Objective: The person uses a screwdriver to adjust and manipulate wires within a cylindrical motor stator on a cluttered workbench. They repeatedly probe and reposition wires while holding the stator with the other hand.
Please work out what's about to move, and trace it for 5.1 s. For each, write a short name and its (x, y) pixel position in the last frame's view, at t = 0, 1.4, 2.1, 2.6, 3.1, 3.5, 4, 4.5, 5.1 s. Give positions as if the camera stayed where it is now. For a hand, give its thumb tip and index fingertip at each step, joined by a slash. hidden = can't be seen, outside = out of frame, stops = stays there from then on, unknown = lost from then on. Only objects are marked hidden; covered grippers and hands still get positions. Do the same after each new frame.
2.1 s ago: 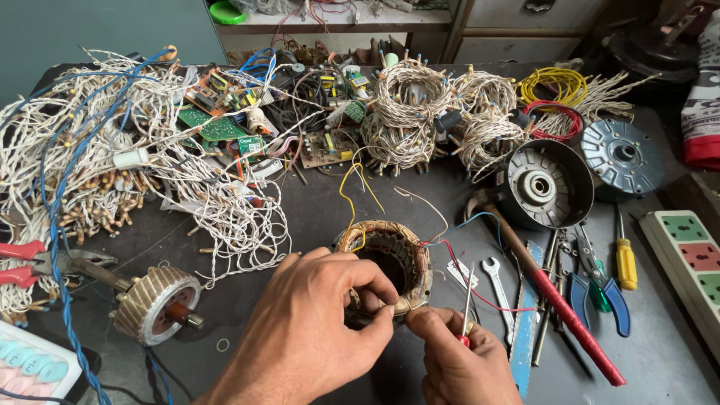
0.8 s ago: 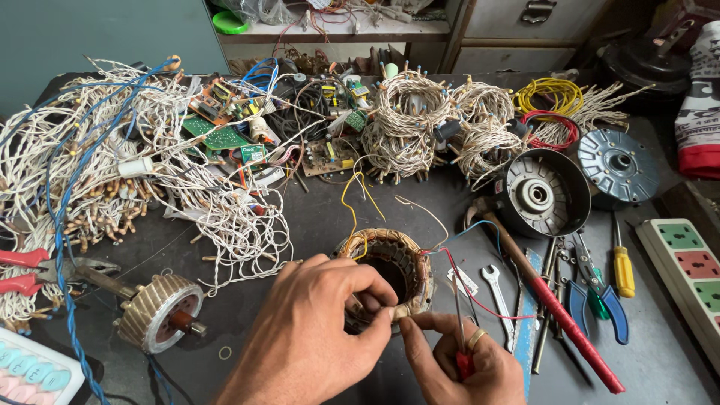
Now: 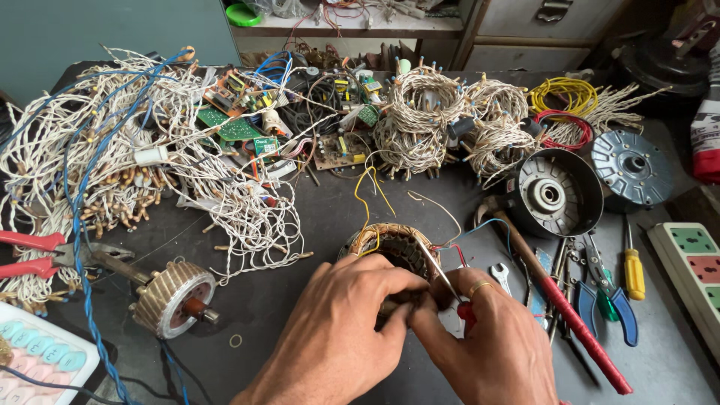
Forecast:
red-handled screwdriver: (457, 297) (471, 295) (460, 303) (487, 299) (566, 282) (478, 337) (473, 338) (469, 363) (467, 356)
left hand: (405, 309)/(416, 288) (408, 296)/(405, 288) (401, 293)/(407, 283) (407, 297)/(404, 290) (409, 283)/(402, 279) (407, 288)/(400, 285) (409, 293)/(402, 295) (394, 291)/(389, 275) (389, 290)/(385, 271)
right hand: (420, 314)/(443, 303) (438, 303)/(436, 263) (432, 313)/(438, 286) (463, 302)/(444, 270) (532, 265)/(495, 241) (436, 353)/(448, 340) (431, 317)/(419, 329) (441, 324)/(425, 332) (435, 313)/(430, 331)

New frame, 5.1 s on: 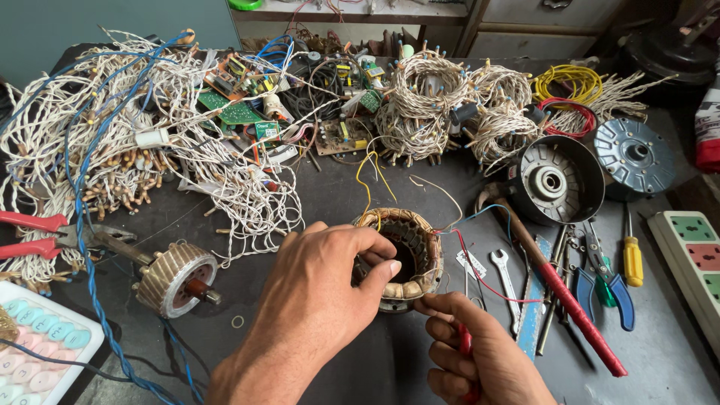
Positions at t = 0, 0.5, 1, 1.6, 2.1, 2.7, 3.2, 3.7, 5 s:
red-handled screwdriver: (466, 335) (474, 313) (450, 329) (424, 379) (472, 332) (467, 319) (472, 334) (474, 320) (471, 310)
left hand: (390, 269)/(386, 250) (388, 269)/(381, 247) (389, 268)/(382, 248) (381, 305)/(369, 296) (375, 305)/(363, 292) (376, 306)/(363, 292) (382, 314)/(375, 295) (388, 311)/(381, 291) (387, 309)/(379, 283)
right hand: (435, 294)/(430, 311) (423, 303)/(432, 304) (412, 334)/(423, 329) (396, 380)/(391, 365) (457, 341)/(454, 320) (452, 331)/(454, 316) (449, 345)/(454, 336) (462, 337)/(453, 323) (462, 323)/(446, 314)

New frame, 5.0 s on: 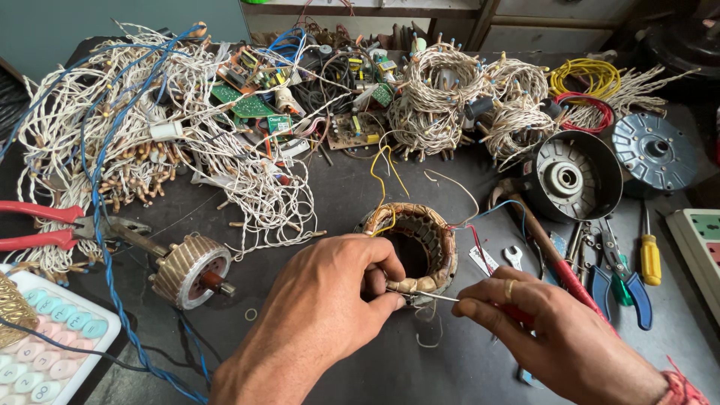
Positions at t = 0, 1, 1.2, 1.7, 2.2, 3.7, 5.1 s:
red-handled screwdriver: (484, 306) (453, 293) (480, 273) (503, 300) (486, 325) (479, 333) (486, 312)
strip of white binding tape: hidden hidden hidden hidden hidden (403, 314) (300, 276)
left hand: (400, 304)/(392, 278) (397, 228)/(403, 267) (388, 232)/(377, 255) (406, 286)/(395, 268) (417, 294)/(414, 282) (411, 255)/(406, 239) (284, 268)/(276, 288)
right hand: (475, 319)/(458, 310) (412, 308)/(413, 300) (461, 258)/(439, 267) (469, 300)/(486, 308) (447, 352)/(488, 350) (445, 341)/(482, 348) (493, 327)/(496, 324)

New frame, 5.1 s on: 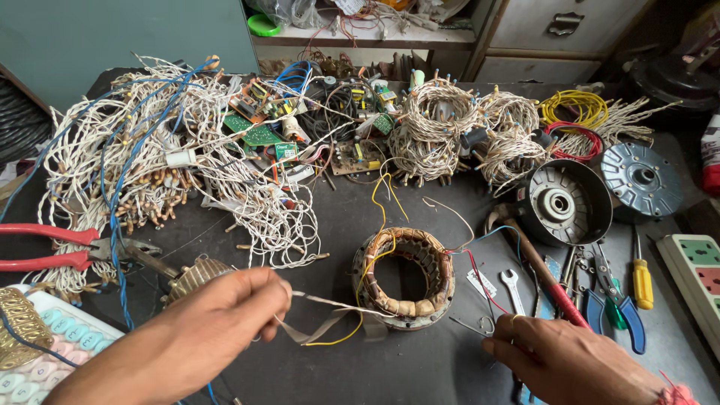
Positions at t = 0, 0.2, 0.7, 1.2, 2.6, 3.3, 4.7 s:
red-handled screwdriver: (488, 336) (485, 335) (496, 344) (493, 322) (501, 330) stops
strip of white binding tape: (306, 299) (292, 269) hidden hidden hidden hidden hidden
left hand: (290, 291)/(282, 311) (270, 255)/(284, 286) (271, 301)/(247, 285) (410, 340)/(369, 334) (412, 324)/(402, 296) (414, 319)/(407, 300) (443, 312)/(429, 293)
right hand: (495, 351)/(499, 347) (490, 351)/(493, 348) (486, 356)/(485, 353) (462, 331)/(478, 330) (473, 253)/(468, 230) (453, 247)/(468, 242) (457, 246)/(470, 240)

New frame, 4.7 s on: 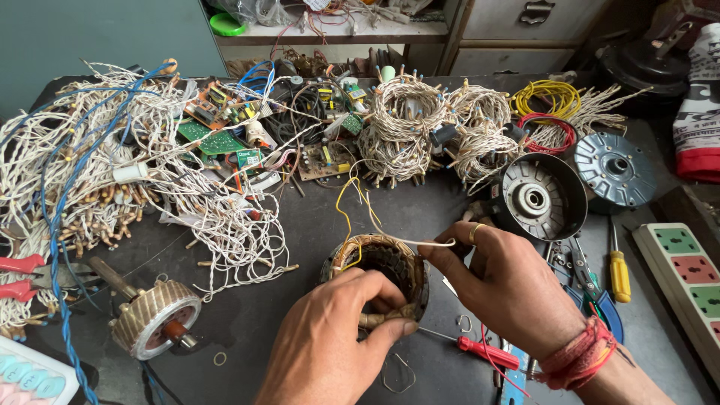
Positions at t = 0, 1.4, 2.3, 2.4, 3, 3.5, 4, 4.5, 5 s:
left hand: (408, 326)/(394, 305) (393, 338)/(385, 331) (380, 328)/(387, 327) (378, 332)/(386, 328) (360, 342)/(367, 326) (380, 341)/(372, 319) (381, 306)/(375, 282) (360, 339)/(371, 287) (339, 328)/(356, 290)
right hand: (422, 254)/(437, 246) (407, 291)/(410, 263) (407, 292)/(407, 263) (405, 292)/(406, 264) (406, 292)/(405, 263) (410, 288)/(410, 243) (428, 353)/(425, 322) (424, 339)/(413, 317) (407, 366)/(419, 349)

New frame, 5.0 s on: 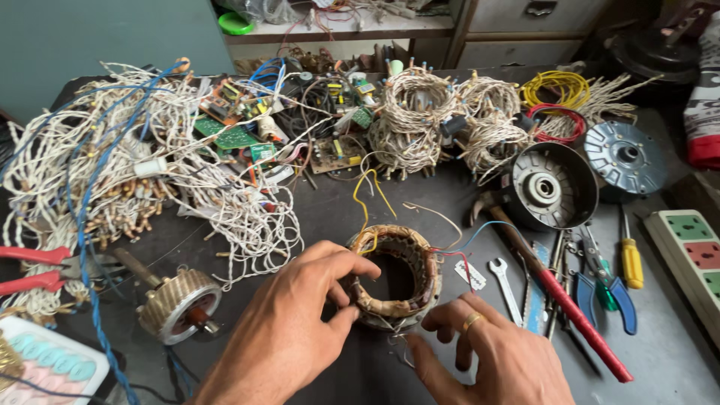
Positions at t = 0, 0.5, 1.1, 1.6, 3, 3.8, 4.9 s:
left hand: (356, 313)/(371, 276) (366, 327)/(350, 317) (370, 320)/(355, 325) (366, 330)/(359, 334) (369, 323)/(367, 333) (369, 327)/(371, 337) (359, 329)/(338, 329)
right hand: (421, 351)/(433, 335) (379, 381)/(385, 365) (347, 397)/(353, 387) (350, 394)/(353, 375) (360, 398)/(361, 376) (360, 390)/(368, 376) (492, 349)/(495, 326)

